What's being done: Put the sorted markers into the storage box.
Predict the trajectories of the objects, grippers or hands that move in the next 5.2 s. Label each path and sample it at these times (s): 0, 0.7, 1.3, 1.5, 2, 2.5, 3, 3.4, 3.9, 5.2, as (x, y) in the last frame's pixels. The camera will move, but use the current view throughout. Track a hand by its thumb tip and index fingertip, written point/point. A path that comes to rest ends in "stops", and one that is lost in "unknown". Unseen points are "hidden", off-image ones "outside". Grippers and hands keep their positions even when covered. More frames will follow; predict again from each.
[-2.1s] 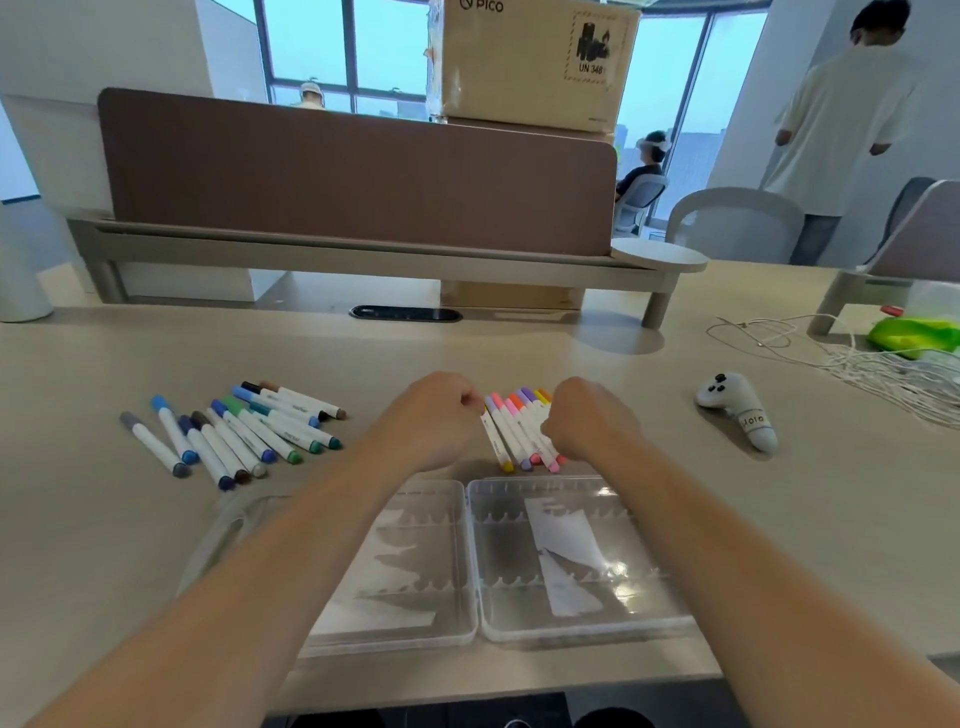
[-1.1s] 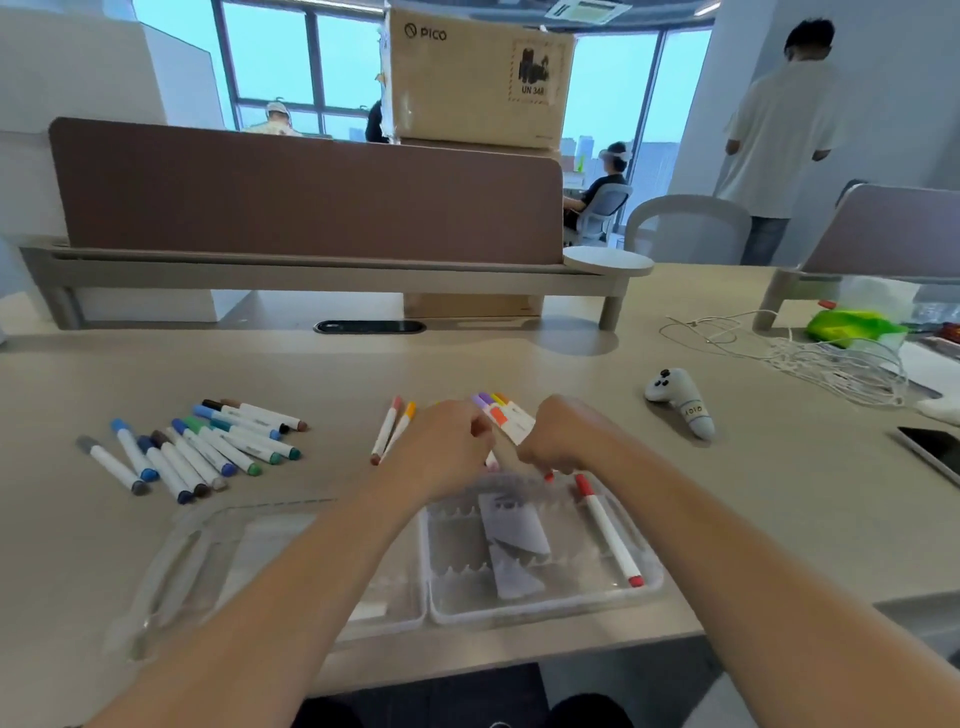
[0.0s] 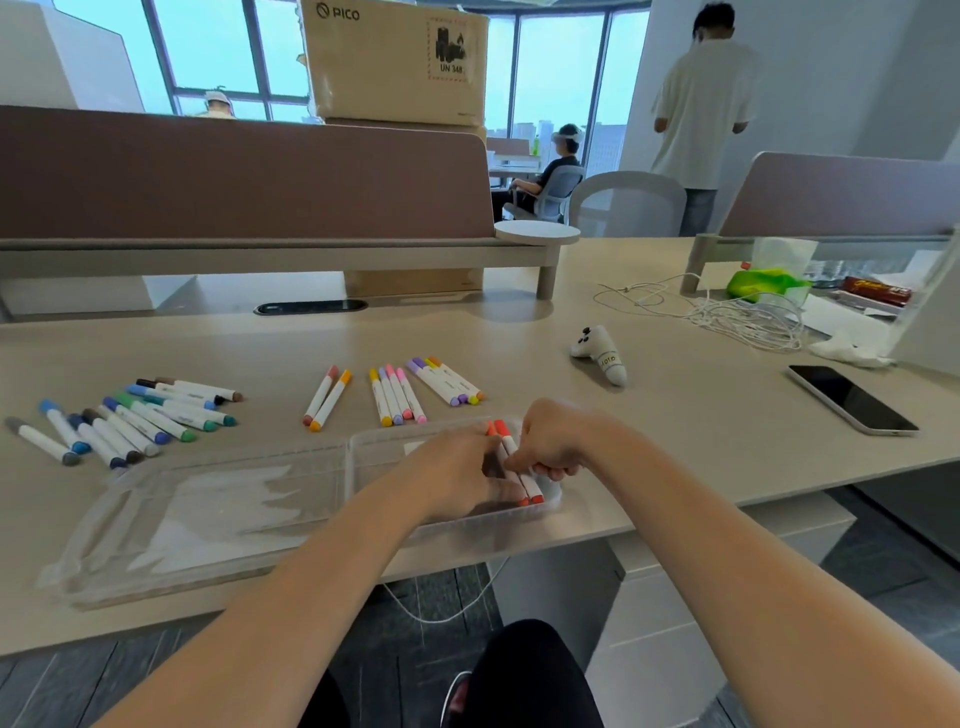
brownish-red capped marker: (321, 395) (317, 404) (314, 411) (324, 413) (397, 410) (501, 474) (507, 471) (510, 472) (502, 475) (512, 487)
left hand: (528, 487)/(514, 475) (369, 380)/(371, 397) (255, 366)/(262, 382) (256, 373)/(264, 389) (361, 400)/(355, 422) (468, 460)/(482, 450) (512, 487)/(507, 463) (516, 495)/(503, 462) (485, 449)/(474, 435) (372, 381)/(376, 400)
right hand: (507, 464)/(537, 474) (415, 419)/(436, 424) (309, 392)/(315, 395) (317, 389)/(318, 394) (392, 401)/(401, 416) (467, 449)/(508, 464) (492, 458)/(520, 467) (488, 464)/(509, 463) (478, 433)/(505, 445) (416, 397)/(425, 402)

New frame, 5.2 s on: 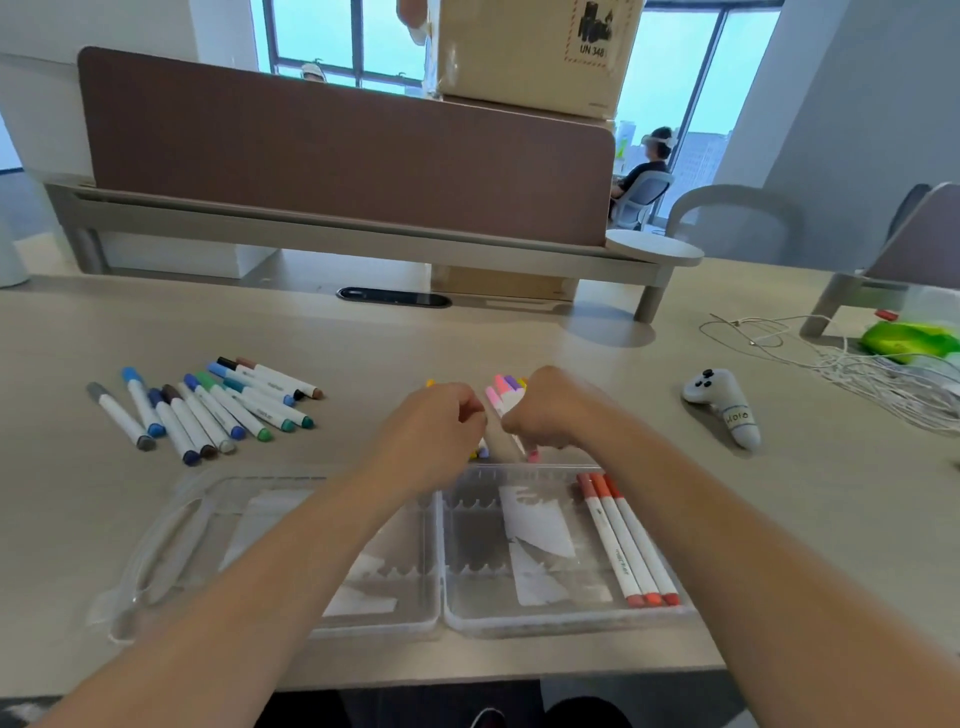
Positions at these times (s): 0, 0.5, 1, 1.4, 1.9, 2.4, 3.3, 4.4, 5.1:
coral pink capped marker: (511, 423) (597, 536) (589, 533) (589, 538) stops
light pink capped marker: (504, 389) (504, 389) (504, 389) (504, 389) (501, 406) (520, 413) (578, 538) (574, 544) (574, 544)
left hand: (474, 407)/(477, 431) (566, 510)/(595, 492) (628, 573)/(617, 549) (602, 532)/(599, 510) (473, 398)/(471, 426) (473, 405)/(481, 431) (600, 580)/(590, 539) (530, 401)/(531, 418) (499, 390)/(508, 409)
right hand: (517, 431)/(527, 438) (598, 532)/(634, 573) (590, 534)/(621, 545) (596, 520)/(630, 537) (527, 414)/(522, 391) (521, 408)/(535, 415) (572, 530)/(614, 542) (579, 415)/(577, 419) (539, 428)/(540, 431)

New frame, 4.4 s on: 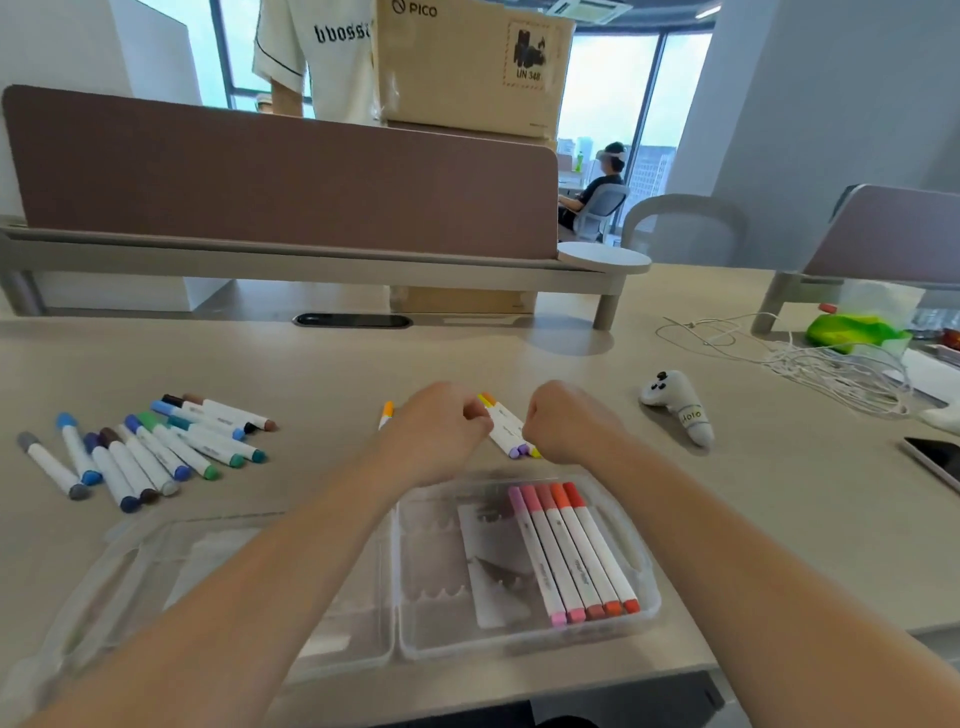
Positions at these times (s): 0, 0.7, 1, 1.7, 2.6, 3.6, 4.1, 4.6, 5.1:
dark purple capped marker: (507, 431) (492, 434) (500, 431) (522, 551) (526, 563) stops
light purple capped marker: (499, 437) (499, 437) (499, 437) (499, 437) (499, 437) (502, 510) (506, 560) (505, 553) (510, 566)
left hand: (482, 417)/(485, 434) (454, 408)/(464, 427) (458, 424)/(464, 444) (542, 566)/(509, 550) (458, 431)/(468, 446) (471, 495)/(472, 494) (515, 569)/(489, 554) (520, 581)/(495, 553) (418, 414)/(429, 428)
right hand: (536, 427)/(534, 431) (498, 443)/(499, 446) (509, 440)/(522, 455) (527, 548)/(555, 562) (493, 462)/(523, 460) (510, 502)/(523, 528) (507, 543)/(545, 567) (497, 545)/(538, 559) (452, 441)/(470, 448)

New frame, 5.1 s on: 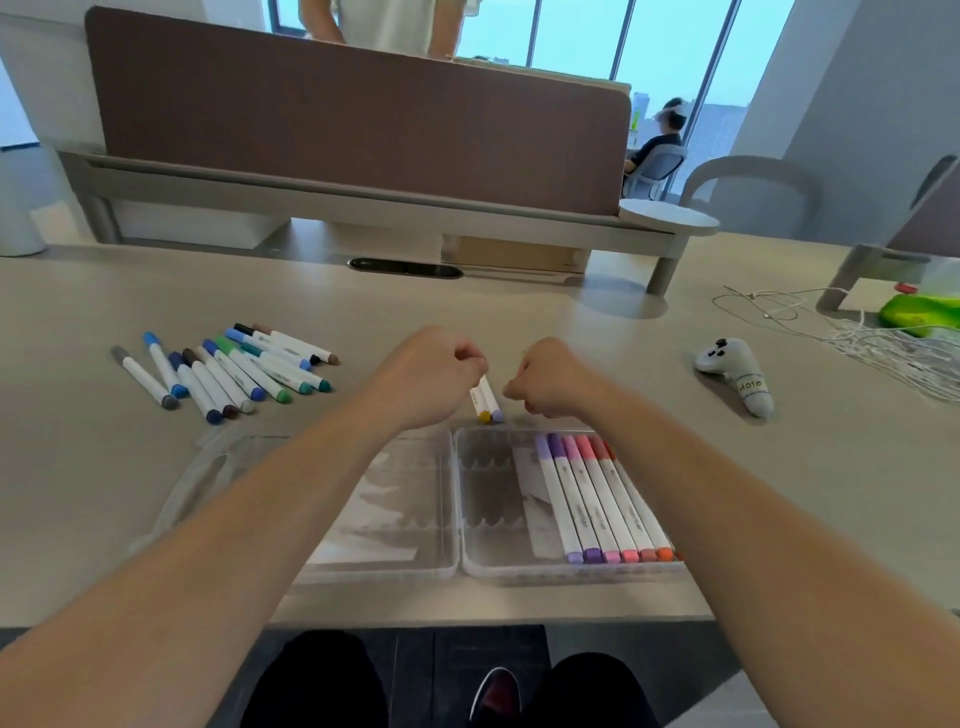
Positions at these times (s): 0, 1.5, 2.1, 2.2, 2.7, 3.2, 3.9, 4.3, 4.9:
lavender-blue capped marker: (489, 399) (561, 508) (544, 499) (542, 499) (544, 511) stops
ochre capped marker: (565, 374) (565, 374) (565, 374) (565, 374) (565, 374) (576, 387) (566, 411) (531, 502) (524, 497)
left hand: (482, 355)/(491, 370) (564, 505)/(536, 484) (565, 532)/(540, 494) (564, 531)/(537, 493) (545, 371)/(548, 376) (560, 348)/(567, 356) (530, 385)/(534, 386) (502, 477)/(522, 468) (539, 531)/(531, 495)
right hand: (507, 388)/(525, 396) (552, 481)/(580, 508) (534, 496)/(572, 491) (534, 494)/(572, 489) (573, 388)/(589, 395) (575, 371)/(588, 376) (570, 412)/(584, 426) (519, 481)/(548, 507) (528, 485)/(559, 502)

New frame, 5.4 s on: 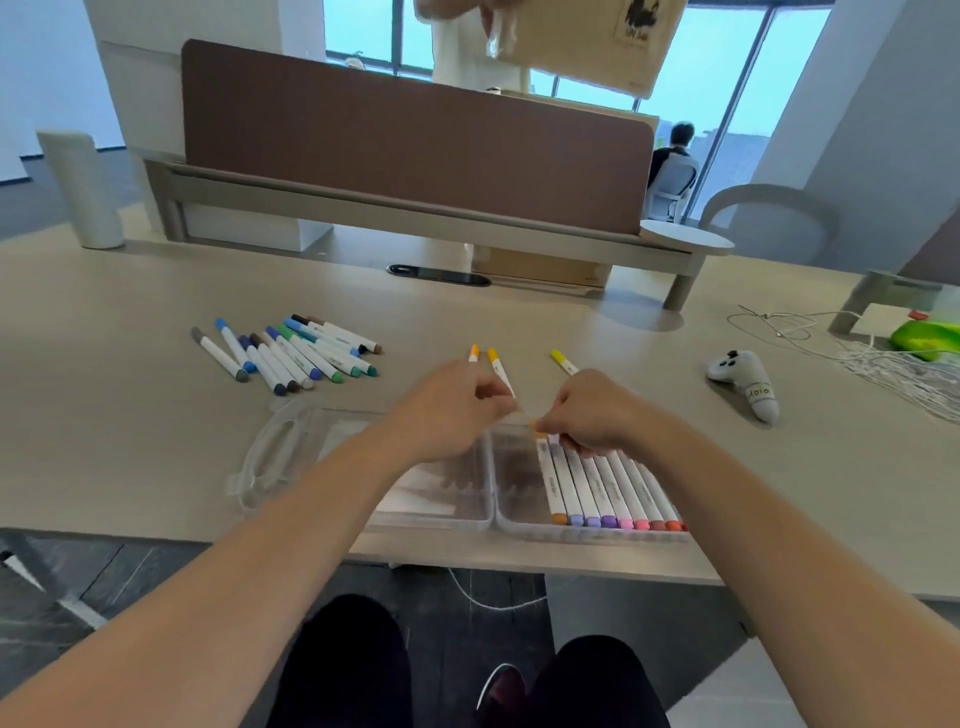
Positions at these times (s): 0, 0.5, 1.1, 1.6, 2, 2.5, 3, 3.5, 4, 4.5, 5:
orange capped marker: (473, 356) (470, 390) (511, 397) (544, 475) (540, 472) (536, 474) (530, 483) stops
golden yellow capped marker: (501, 374) (501, 374) (501, 374) (501, 374) (501, 374) (501, 374) (501, 374) (508, 373) (520, 469) (520, 472) (511, 480)
left hand: (516, 394)/(515, 400) (435, 325)/(452, 337) (471, 364)/(478, 374) (511, 452)/(517, 458) (565, 487)/(545, 469) (553, 503)/(546, 471) (488, 348)/(488, 363) (481, 361)/(485, 364) (500, 435)/(513, 428) (537, 495)/(517, 464) (539, 429)/(526, 414)
right hand: (540, 422)/(559, 442) (456, 368)/(474, 373) (510, 386)/(520, 404) (525, 444)/(561, 475) (542, 453)/(573, 478) (534, 457)/(565, 477) (506, 379)/(530, 381) (507, 365)/(519, 379) (504, 438)/(542, 468) (522, 448)/(554, 465) (544, 425)/(565, 438)

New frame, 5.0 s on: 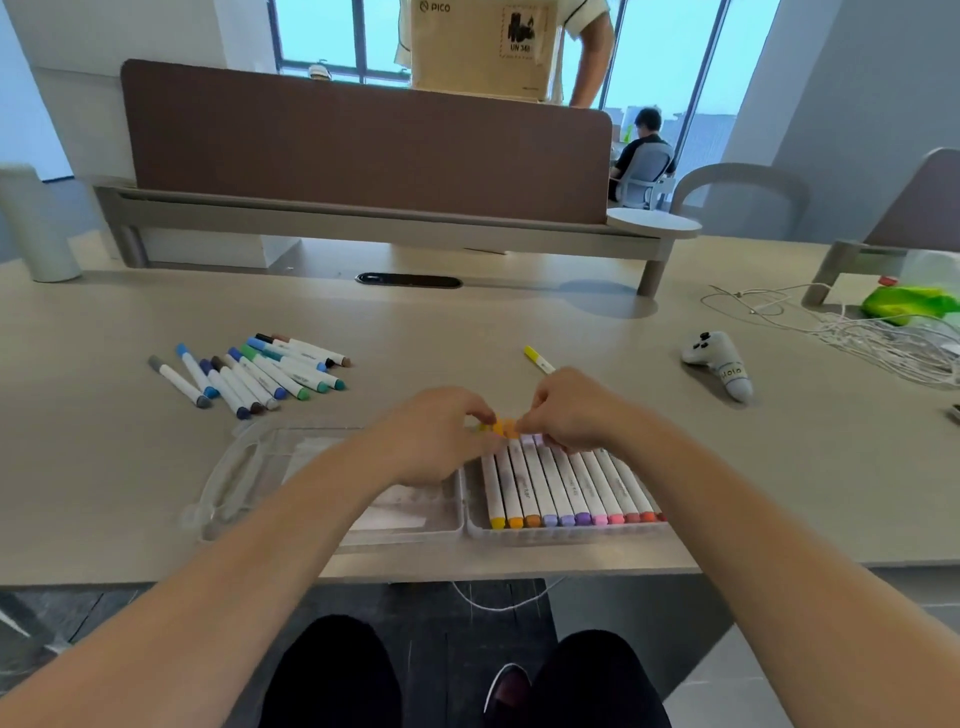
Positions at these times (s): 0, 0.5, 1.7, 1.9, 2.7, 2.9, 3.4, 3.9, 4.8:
lemon yellow capped marker: (540, 360) (558, 359) (475, 480) (478, 479) (442, 467) (416, 467) (366, 468) stops
teal capped marker: (310, 372) (310, 372) (310, 372) (310, 372) (310, 372) (310, 372) (310, 372) (310, 372) (296, 408)
left hand: (509, 431)/(497, 416) (540, 355)/(537, 362) (458, 448)/(472, 441) (485, 480)/(480, 460) (450, 479)/(440, 435) (420, 479)/(413, 429) (330, 424)/(334, 394) (232, 344)/(244, 369) (292, 422)/(299, 389)
right hand: (517, 425)/(538, 437) (562, 382)/(579, 379) (483, 446)/(513, 474) (496, 462)/(513, 477) (435, 452)/(458, 457) (409, 450)/(430, 452) (340, 416)/(360, 418) (338, 373)/(342, 371) (313, 434)/(331, 438)

